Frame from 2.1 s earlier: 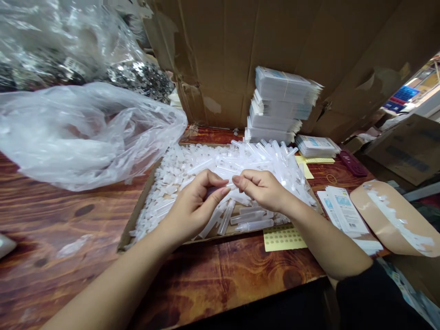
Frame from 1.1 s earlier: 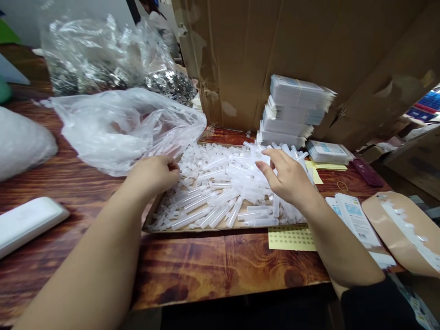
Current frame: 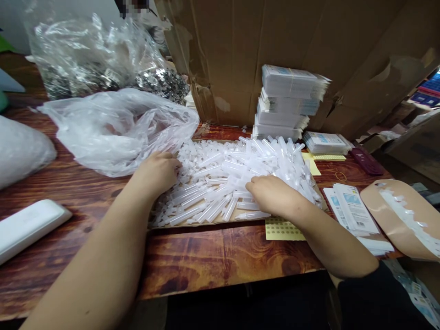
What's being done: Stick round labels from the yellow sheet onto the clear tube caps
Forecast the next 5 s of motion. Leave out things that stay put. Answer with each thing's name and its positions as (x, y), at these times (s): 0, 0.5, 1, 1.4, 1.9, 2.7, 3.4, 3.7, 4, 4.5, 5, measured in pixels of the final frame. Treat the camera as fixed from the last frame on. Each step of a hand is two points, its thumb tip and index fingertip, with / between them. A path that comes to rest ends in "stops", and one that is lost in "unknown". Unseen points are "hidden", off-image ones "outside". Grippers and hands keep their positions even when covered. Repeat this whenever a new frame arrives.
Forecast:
clear plastic tubes: hidden hidden hidden hidden (228, 162) (231, 172) (249, 157) (243, 169) (234, 177) (239, 173) (240, 164)
small clear tube cap: hidden hidden hidden hidden (205, 158) (224, 167) hidden hidden hidden hidden hidden
small clear tube cap: hidden hidden hidden hidden hidden hidden hidden hidden hidden (185, 163) (216, 163)
left hand: (172, 171)/(179, 171) (177, 175)/(183, 175) (176, 181)/(182, 179) (177, 179)/(184, 177) (207, 156)/(209, 155) (226, 164)/(227, 164) (185, 172)/(192, 167) (192, 173)/(194, 170) (193, 174)/(195, 168) (191, 164)/(190, 162) (219, 163)/(213, 160)
right hand: (258, 192)/(253, 197) (249, 195)/(251, 196) (193, 149)/(184, 150) (193, 161)/(190, 155) (224, 167)/(220, 162) (233, 176)/(229, 183) (243, 159)/(247, 153) (237, 172)/(234, 166) (233, 179)/(226, 179) (238, 175)/(230, 175) (239, 169)/(238, 167)

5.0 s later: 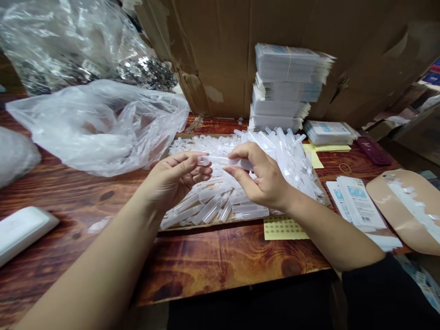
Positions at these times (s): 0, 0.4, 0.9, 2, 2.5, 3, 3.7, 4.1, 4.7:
clear plastic tubes: (230, 162) (224, 168) (231, 169) (223, 172) hidden hidden hidden hidden hidden
small clear tube cap: (203, 161) (211, 166) (213, 168) (215, 173) hidden hidden hidden hidden hidden
small clear tube cap: hidden hidden hidden hidden hidden hidden (200, 156) (204, 158) (209, 164)
left hand: (206, 162)/(202, 158) (215, 170)/(209, 162) (217, 169)/(210, 164) (214, 172)/(209, 181) (160, 181)/(172, 175) (168, 179)/(176, 177) (204, 163)/(203, 147) (208, 151)/(202, 152) (213, 159)/(210, 159)
right hand: (228, 169)/(227, 166) (226, 176)/(218, 179) (228, 172)/(225, 161) (221, 166)/(231, 183) (245, 157)/(247, 151) (202, 173)/(201, 173) (225, 171)/(219, 163) (223, 175)/(218, 171) (216, 170)/(228, 173)

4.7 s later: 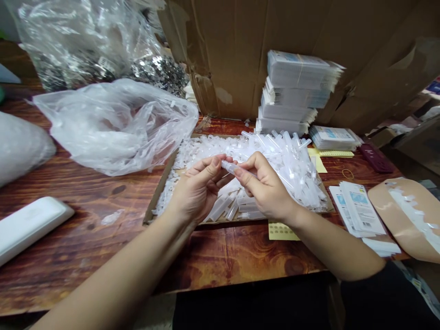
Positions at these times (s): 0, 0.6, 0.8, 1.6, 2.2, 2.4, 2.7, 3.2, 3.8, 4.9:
clear plastic tubes: (232, 170) (260, 153) (245, 157) (232, 175) (242, 168) (242, 172) (234, 175) (239, 176) (238, 175) hidden
small clear tube cap: hidden hidden (198, 175) (223, 176) (226, 172) (227, 173) (226, 174) (233, 177) hidden hidden
left hand: (229, 160)/(224, 159) (194, 179)/(191, 178) (200, 180)/(200, 175) (230, 181)/(226, 172) (235, 179)/(228, 167) (237, 180)/(230, 169) (235, 180)/(230, 168) (236, 181)/(232, 174) (229, 182)/(234, 178) (184, 169)/(190, 166)
right hand: (231, 170)/(241, 174) (251, 155)/(253, 149) (246, 162)/(244, 156) (243, 174)/(230, 177) (243, 172)/(239, 165) (241, 179)/(238, 165) (242, 179)/(237, 173) (238, 171)/(242, 180) (237, 172)/(242, 185) (212, 156)/(210, 162)

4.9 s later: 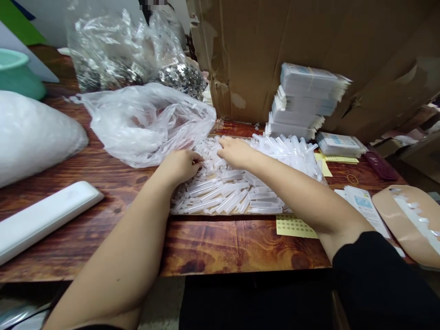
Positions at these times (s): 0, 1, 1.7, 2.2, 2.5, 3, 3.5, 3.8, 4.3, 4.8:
clear plastic tubes: hidden (246, 159) (252, 163) (271, 147) (259, 152) (249, 159) (244, 163) (251, 162) (248, 162) (248, 163)
small clear tube cap: hidden (235, 155) (243, 161) hidden hidden hidden hidden hidden hidden hidden
small clear tube cap: hidden hidden hidden hidden hidden (223, 165) (235, 164) (238, 161) stops
left hand: (200, 163)/(203, 162) (238, 156)/(232, 153) (244, 161)/(239, 160) (207, 169)/(207, 170) (205, 174)/(211, 172) (226, 171)/(219, 162) (237, 170)/(233, 161) (241, 166)/(236, 157) (248, 169)/(244, 161) (245, 167)/(243, 163)
right hand: (226, 153)/(223, 159) (249, 164)/(242, 161) (247, 159)/(257, 175) (264, 147)/(261, 151) (258, 155)/(255, 151) (256, 162)/(247, 157) (258, 166)/(245, 170) (250, 167)/(251, 161) (257, 166)/(252, 161) (252, 167)/(250, 164)

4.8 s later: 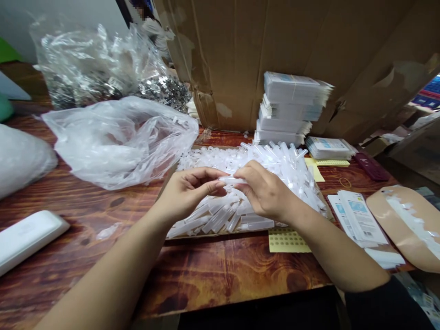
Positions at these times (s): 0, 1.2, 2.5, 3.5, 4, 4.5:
clear plastic tube: hidden hidden hidden (234, 185) (224, 202) hidden
left hand: (229, 185)/(228, 180) (173, 182)/(173, 182) (181, 185)/(186, 180) (192, 183)/(189, 185) (186, 175)/(188, 174) (209, 184)/(214, 178)
right hand: (236, 185)/(234, 180) (266, 168)/(269, 166) (221, 194)/(215, 203) (222, 171)/(224, 174) (212, 154)/(229, 170) (219, 160)/(238, 176)

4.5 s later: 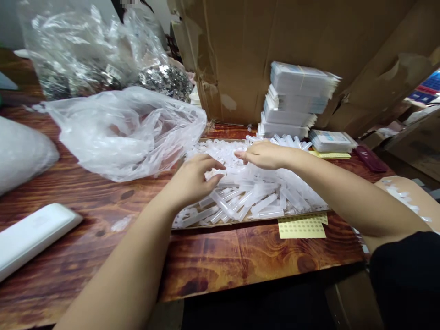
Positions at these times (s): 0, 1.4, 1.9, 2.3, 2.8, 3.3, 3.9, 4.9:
yellow sheet of round labels: (302, 228) (302, 228) (298, 223) (314, 237) (323, 220) (333, 245) (336, 265) (340, 256)
left hand: (219, 174)/(223, 169) (219, 165)/(213, 165) unknown
right hand: (230, 150)/(246, 167) (351, 234)/(346, 232) (311, 262)/(308, 233) (346, 276)/(330, 262) (364, 237)/(350, 232) (369, 272)/(365, 274) (374, 291)/(361, 286) (371, 316)/(357, 307)

